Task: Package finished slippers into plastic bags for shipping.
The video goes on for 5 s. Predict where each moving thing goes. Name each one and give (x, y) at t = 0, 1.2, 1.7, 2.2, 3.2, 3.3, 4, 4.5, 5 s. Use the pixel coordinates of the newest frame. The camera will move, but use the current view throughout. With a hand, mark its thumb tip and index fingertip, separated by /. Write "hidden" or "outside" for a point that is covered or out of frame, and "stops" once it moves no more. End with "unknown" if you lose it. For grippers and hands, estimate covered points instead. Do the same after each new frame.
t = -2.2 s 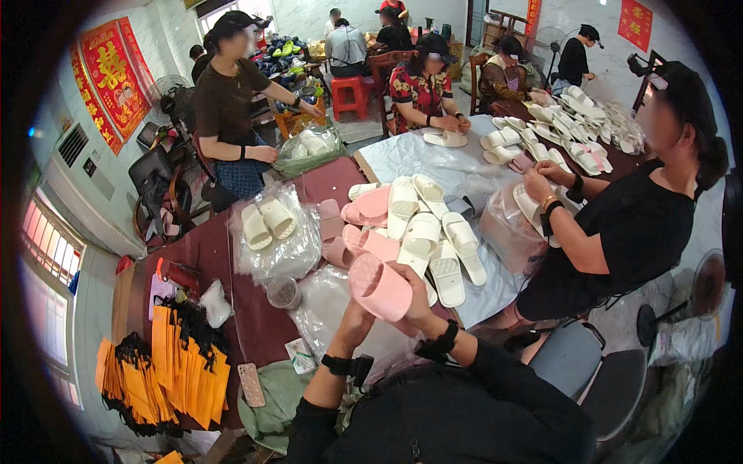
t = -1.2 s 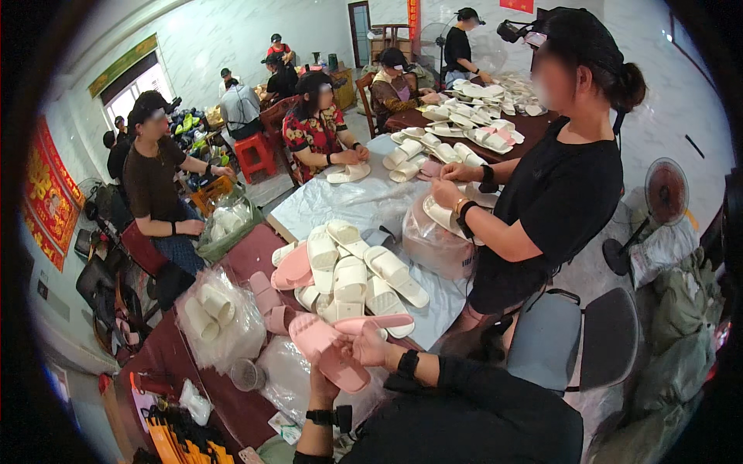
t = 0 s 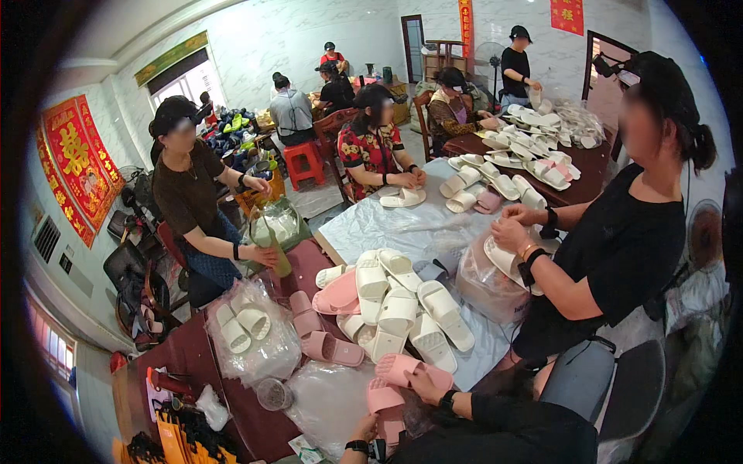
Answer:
pair of pink slippers: (401, 389) (400, 388) (388, 380) (377, 377) (370, 387) (368, 392) (373, 386) (415, 431) (420, 436)
clear plastic bag: (327, 406) (327, 406) (327, 406) (327, 406) (327, 406) (327, 406) (335, 424) (330, 431) (324, 449)
left hand: (378, 414)/(379, 415) (380, 444)/(380, 429) (381, 447)/(378, 434) (378, 449)/(374, 434) (383, 448)/(370, 434) (381, 448)/(369, 434) (379, 441)/(376, 428) (374, 431)/(373, 426) (372, 425)/(373, 420)
right hand: (406, 374)/(404, 373) (404, 398)/(393, 385) (392, 389)/(384, 383) (382, 385)/(376, 380) (368, 398)/(370, 390) (366, 399)/(369, 390) (379, 393)/(367, 386) (419, 423)/(408, 422) (420, 431)/(412, 427)

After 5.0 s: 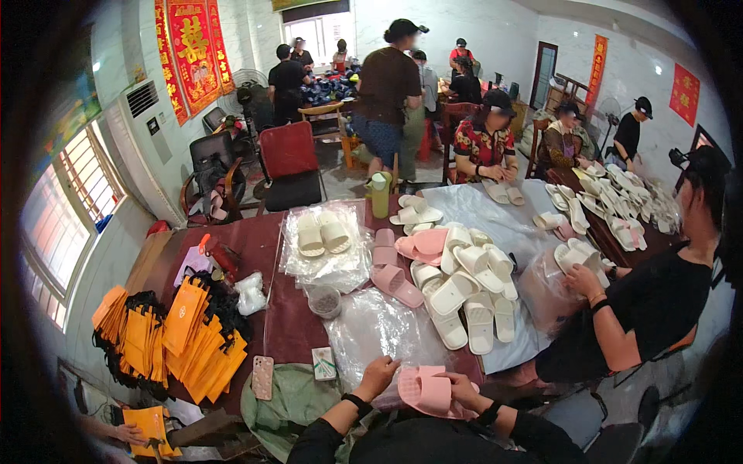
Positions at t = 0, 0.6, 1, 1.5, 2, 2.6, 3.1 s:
pair of pink slippers: (433, 392) (452, 376) (458, 376) (449, 388) (446, 387) (448, 367) (424, 347)
clear plastic bag: (381, 342) (399, 346) (418, 349) (420, 351) (414, 354) (408, 355) (416, 343)
left hand: (396, 366)/(399, 361) (421, 360)/(423, 350) (431, 364)/(428, 354) (417, 354)/(413, 350) (405, 373)/(405, 363) (425, 364)/(422, 348) (446, 372)/(454, 357)
right hand: (436, 387)/(430, 381) (453, 378)/(447, 369) (454, 388)/(450, 372) (451, 404)/(439, 399) (447, 389)/(439, 381) (449, 371)/(442, 358) (432, 372)/(433, 352)

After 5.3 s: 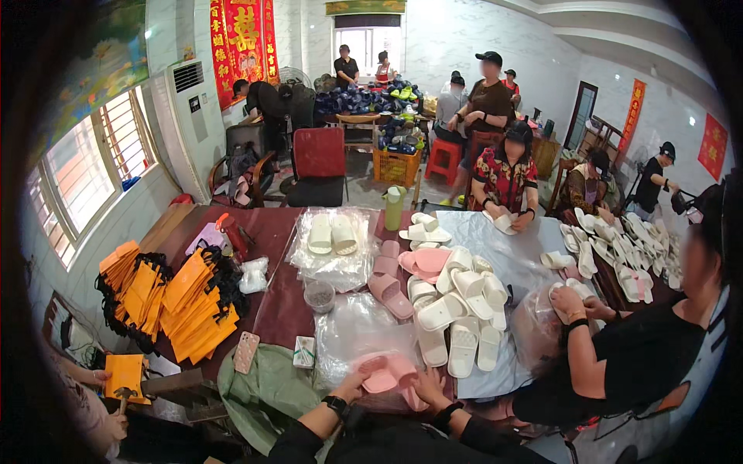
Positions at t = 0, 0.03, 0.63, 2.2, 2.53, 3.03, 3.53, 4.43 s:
pair of pink slippers: (392, 378) (393, 376) (392, 385) (386, 389) (386, 406) (357, 415) (276, 435) (274, 408)
clear plastic bag: (377, 369) (379, 365) (378, 374) (391, 390) (391, 407) (361, 410) (285, 428) (276, 405)
left hand: (372, 373)/(378, 366) (373, 373)/(378, 365) (375, 376)/(379, 371) (345, 384)/(350, 392) (347, 412)/(349, 418) (311, 413)/(311, 414) (237, 408)/(237, 410) (238, 382)/(239, 383)
right hand: (408, 378)/(417, 361) (409, 380)/(419, 363) (415, 381)/(419, 379) (439, 360)/(435, 368) (433, 364)/(433, 375) (401, 380)/(407, 392) (354, 408)/(361, 419) (322, 409)/(326, 418)

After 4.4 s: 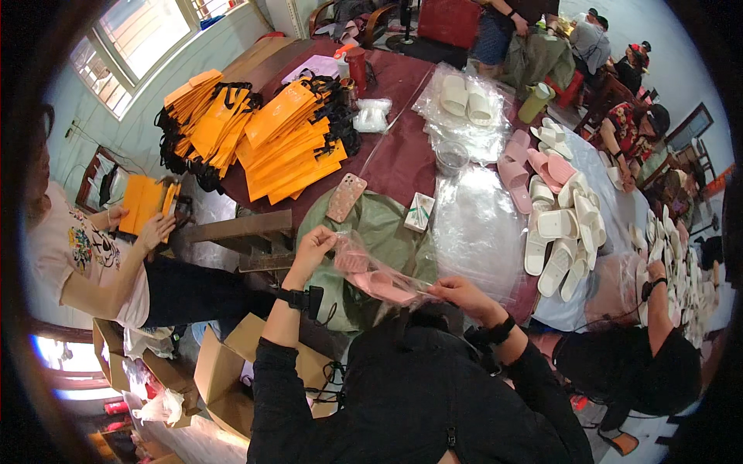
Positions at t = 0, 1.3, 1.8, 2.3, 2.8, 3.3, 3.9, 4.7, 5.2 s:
pair of pink slippers: (374, 276) (346, 271) hidden hidden hidden hidden hidden hidden hidden
clear plastic bag: (377, 274) (337, 267) hidden hidden hidden hidden hidden hidden hidden
pair of white slippers: hidden hidden hidden hidden hidden hidden hidden (550, 267) (532, 304)
green woven sack: (366, 255) (363, 266) (350, 259) (370, 258) (362, 244) stops
left hand: (336, 237)/(336, 239) (315, 300)/(314, 297) (316, 315)/(312, 310) (402, 280)/(404, 278) (443, 268)/(452, 253) (422, 233)/(406, 210) (425, 213)/(412, 184) (457, 255)/(466, 243) (444, 277)/(459, 260)
right hand: (431, 289)/(429, 299) (362, 264)/(357, 273) (404, 275)/(403, 280) (461, 283)/(457, 283) (496, 286)/(495, 266) (492, 296)/(487, 277) (486, 293)/(484, 274) (475, 293)/(471, 275) (535, 295)/(551, 302)

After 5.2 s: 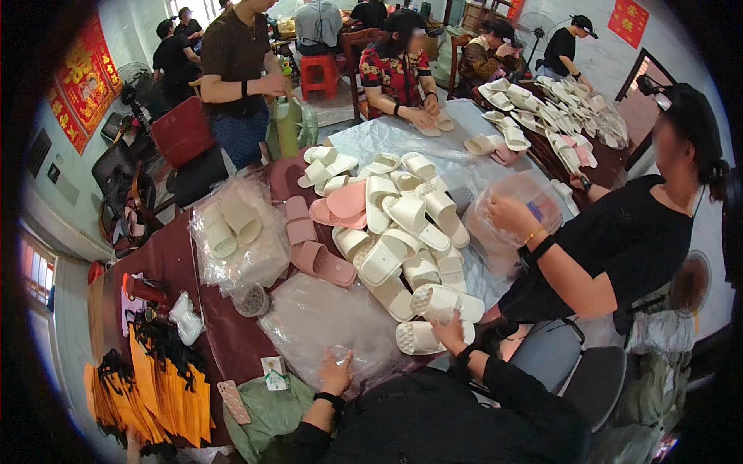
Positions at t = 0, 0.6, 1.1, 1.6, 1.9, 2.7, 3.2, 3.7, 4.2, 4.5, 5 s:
pair of white slippers: (441, 320) (398, 320) (358, 330) (359, 336) (380, 371) (384, 356) (360, 350) (341, 334) (340, 368) (337, 444) (284, 460)
clear plastic bag: (334, 331) (334, 331) (334, 331) (317, 333) (323, 336) (320, 344) (332, 344) (321, 353) (322, 377) (315, 461) outside
left hand: (354, 375)/(350, 352) (354, 380)/(353, 359) (349, 388)/(348, 370) (339, 379)/(346, 366) (332, 363)/(333, 356) (330, 358)/(327, 347) (349, 361)/(348, 349) (366, 376)/(369, 363) (277, 359)/(276, 348) (251, 428)/(251, 417) (271, 449)/(266, 443)
right hand: (434, 317)/(455, 304) (405, 310)/(393, 315) (367, 341)/(365, 334) (367, 343)/(361, 335) (398, 379)/(385, 371) (389, 368)/(378, 358) (360, 370)/(360, 358) (348, 353)/(342, 341) (393, 374)/(387, 371) (341, 427)/(333, 431) (283, 459)/(274, 456)

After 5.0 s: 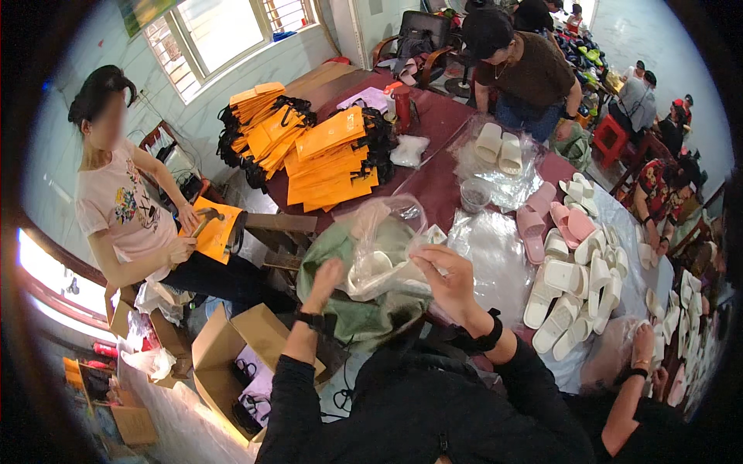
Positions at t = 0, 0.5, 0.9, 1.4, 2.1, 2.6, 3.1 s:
pair of white slippers: (381, 274) (327, 280) (325, 266) hidden hidden hidden hidden
clear plastic bag: (383, 249) (336, 267) (323, 259) (301, 259) hidden hidden hidden
green woven sack: (360, 290) (370, 279) (358, 281) (363, 285) (362, 272) (373, 277) (388, 248)
left hand: (342, 267)/(341, 263) (318, 317)/(312, 308) (291, 313)/(290, 307) (302, 335)/(305, 325) (317, 311)/(324, 305) (379, 294)/(387, 285) (476, 276)/(479, 251)
right hand: (414, 265)/(412, 256) (358, 270)/(356, 265) (339, 269)/(336, 263) (324, 264)/(320, 258) (344, 306)/(343, 297) (459, 294)/(458, 289) (584, 300)/(585, 298)

